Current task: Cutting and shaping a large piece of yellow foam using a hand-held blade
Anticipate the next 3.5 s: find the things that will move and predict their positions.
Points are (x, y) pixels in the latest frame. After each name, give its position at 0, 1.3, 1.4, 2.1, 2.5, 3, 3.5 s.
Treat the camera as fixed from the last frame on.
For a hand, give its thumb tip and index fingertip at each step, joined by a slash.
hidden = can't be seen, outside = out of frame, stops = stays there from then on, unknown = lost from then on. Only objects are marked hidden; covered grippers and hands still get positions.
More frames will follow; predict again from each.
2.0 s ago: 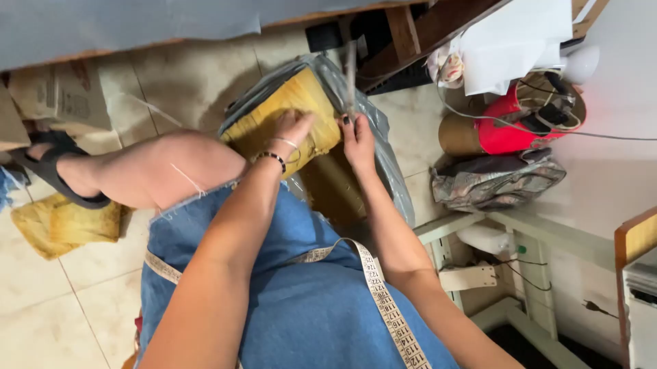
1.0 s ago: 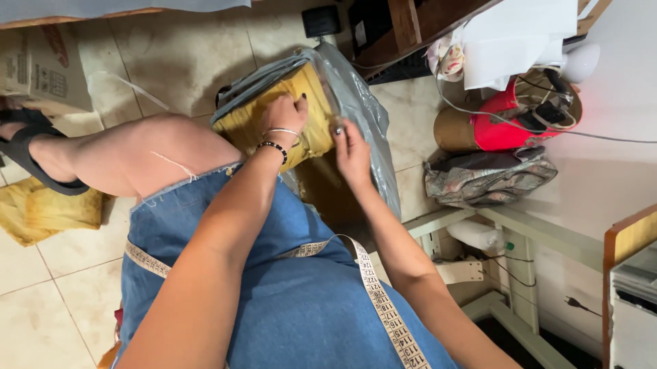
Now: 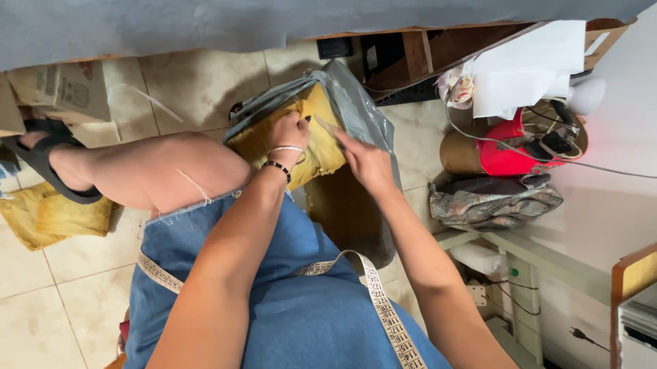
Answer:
large yellow foam block: (292, 138) (286, 132) (285, 131) (287, 132) (282, 125) (286, 121) (292, 128)
long steel knife: (330, 129) (333, 162) (334, 159) (335, 143) (326, 143) (329, 198) (352, 109)
grey plastic bag: (364, 128) (364, 128) (364, 128) (364, 128) (364, 128) (364, 128) (390, 144)
left hand: (301, 120)/(297, 128) (327, 133)/(318, 162) (311, 133)/(305, 149) (313, 141)/(308, 149) (301, 129)/(300, 138) (303, 128)/(301, 135) (315, 139)/(310, 144)
right hand: (344, 150)/(331, 131) (343, 188)/(337, 167) (349, 188)/(342, 167) (352, 166)/(342, 148) (344, 174)/(335, 153) (350, 225)/(344, 206) (356, 137)/(355, 128)

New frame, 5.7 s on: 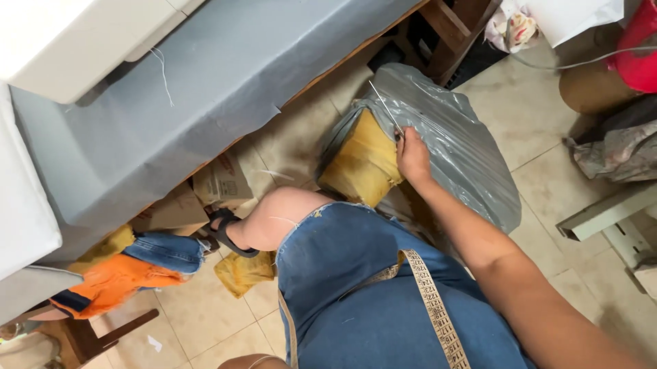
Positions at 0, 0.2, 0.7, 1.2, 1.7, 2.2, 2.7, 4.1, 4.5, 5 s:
large yellow foam block: (361, 159) (362, 160) (366, 159) (365, 160) (365, 155) (360, 157) (377, 170) (357, 161) (355, 151) (362, 152)
long steel knife: (388, 112) (389, 112) (392, 110) (396, 115) (405, 122) (398, 122) (419, 106) (396, 129) (388, 120) (385, 145)
grey plastic bag: (447, 144) (447, 144) (453, 143) (449, 138) (444, 136) (428, 126) (407, 117) (432, 137) (424, 122) (431, 125)
right hand: (402, 138)/(400, 132) (403, 136)/(399, 131) (405, 137)/(401, 132) (403, 137)/(404, 134) (410, 152)/(408, 151) (407, 144)/(404, 140) (427, 126)/(422, 121) (391, 164)/(395, 163) (397, 144)/(394, 137) (417, 164)/(398, 153)

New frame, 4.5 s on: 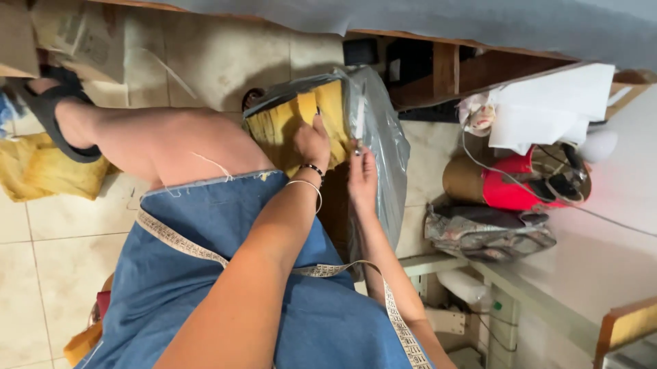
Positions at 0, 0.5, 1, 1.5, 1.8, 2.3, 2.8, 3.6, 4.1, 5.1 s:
long steel knife: (359, 123) (340, 144) (327, 153) (326, 141) (319, 124) (325, 174) (375, 198) (330, 117) (332, 100) hidden
left hand: (316, 117)/(316, 133) (317, 129)/(311, 137) (336, 126)/(313, 145) (307, 126)/(305, 135) (305, 122)/(302, 129) (304, 129)/(309, 139) (313, 128)/(307, 132) (322, 110)/(301, 115) (298, 102)/(305, 121) (296, 106)/(303, 121)
right hand: (354, 151)/(353, 142) (357, 179)/(349, 160) (330, 165)/(325, 145) (337, 166)/(332, 145) (331, 150)/(324, 132) (335, 204)/(330, 180) (370, 221)/(377, 200) (315, 156)/(314, 147) (337, 141)/(341, 113) (328, 170)/(320, 141)

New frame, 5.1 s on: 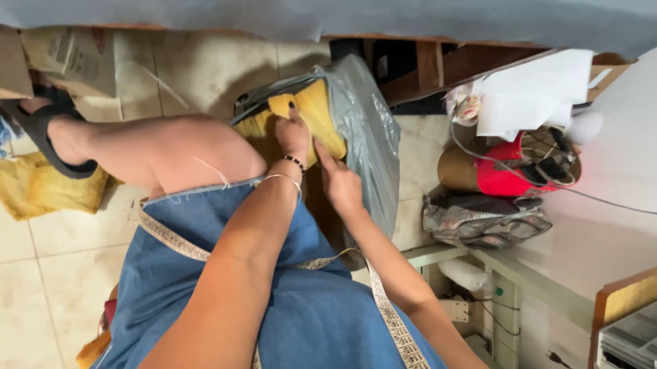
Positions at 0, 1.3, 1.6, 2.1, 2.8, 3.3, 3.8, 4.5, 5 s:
large yellow foam block: (294, 123) (288, 111) (282, 115) (289, 113) (296, 126) (299, 114) (299, 115) (300, 115) (290, 104)
long steel knife: hidden (320, 98) (333, 99) (324, 124) (313, 154) (336, 156) (317, 82) (322, 127) (325, 153)
left hand: (291, 108)/(299, 122) (301, 114)/(279, 112) (285, 100)/(286, 116) (286, 96)/(291, 115) (289, 106)/(290, 120) (284, 99)/(282, 117) (298, 106)/(287, 121) (290, 99)/(293, 121) (285, 93)/(283, 111)
right hand: (325, 168)/(316, 141) (308, 139)/(311, 129) (332, 140)/(333, 125) (322, 142)/(311, 119) (326, 187)/(319, 160) (352, 194)/(347, 169) (312, 118)/(312, 111) (337, 153)/(329, 134) (315, 125)/(304, 109)

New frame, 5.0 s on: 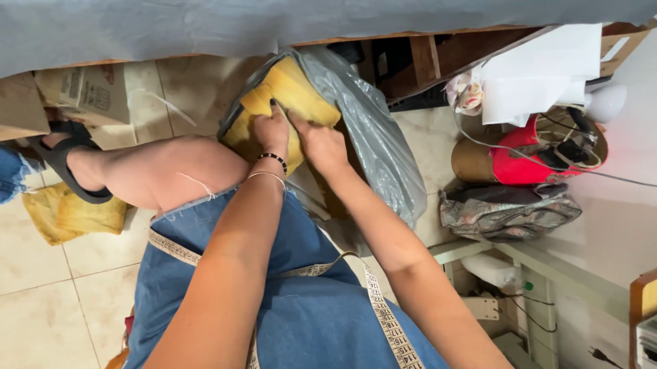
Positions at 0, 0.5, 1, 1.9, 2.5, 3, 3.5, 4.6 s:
large yellow foam block: (281, 113) (297, 133) (305, 135) (336, 194) (347, 161) (328, 143) (325, 149) (325, 159)
long steel knife: (316, 158) (321, 182) (370, 132) (395, 203) (410, 152) (397, 124) (392, 131) (359, 131)
grey plastic bag: (375, 133) (375, 133) (370, 128) (405, 170) (414, 180) (393, 167) (395, 167) (393, 157)
left hand: (274, 103)/(275, 120) (290, 113)/(288, 129) (317, 124)/(304, 137) (358, 191)/(343, 189) (364, 165)/(345, 160) (337, 145)/(323, 139) (365, 187)/(344, 146) (338, 144)/(331, 140)
right hand: (304, 132)/(291, 116) (332, 209)/(325, 187) (364, 157)/(375, 141) (381, 214)/(386, 217) (388, 172)/(394, 175) (369, 150)/(377, 154) (370, 158)/(379, 161) (343, 153)/(340, 147)

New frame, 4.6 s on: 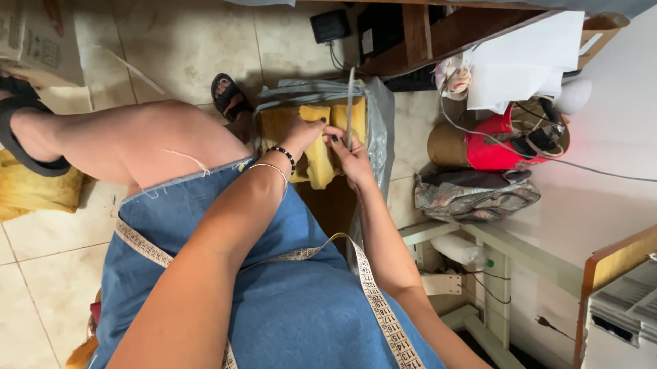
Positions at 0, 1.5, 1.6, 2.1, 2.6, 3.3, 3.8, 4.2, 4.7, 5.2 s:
large yellow foam block: (311, 138) (312, 132) (312, 135) (314, 138) (311, 137) (313, 125) (313, 125) (318, 118) (309, 118) (325, 118)
long steel knife: (349, 111) (348, 94) (352, 97) (336, 115) (335, 169) (347, 96) (357, 94) (382, 82) (349, 87) (357, 90)
left hand: (324, 123)/(316, 119) (325, 126)/(306, 130) (321, 123)/(308, 127) (319, 126)/(316, 125) (312, 114)/(309, 116) (332, 122)/(307, 112) (318, 135)/(313, 128) (330, 126)/(324, 115) (320, 119)/(290, 93) (318, 127)/(322, 114)
right hand: (332, 133)/(329, 126) (333, 117)/(331, 109) (337, 120)/(334, 118) (349, 149)/(346, 125) (344, 201)/(340, 175) (341, 127)/(341, 121) (352, 125)/(349, 122) (373, 113)/(371, 109) (342, 112)/(340, 111) (332, 125)/(347, 105)

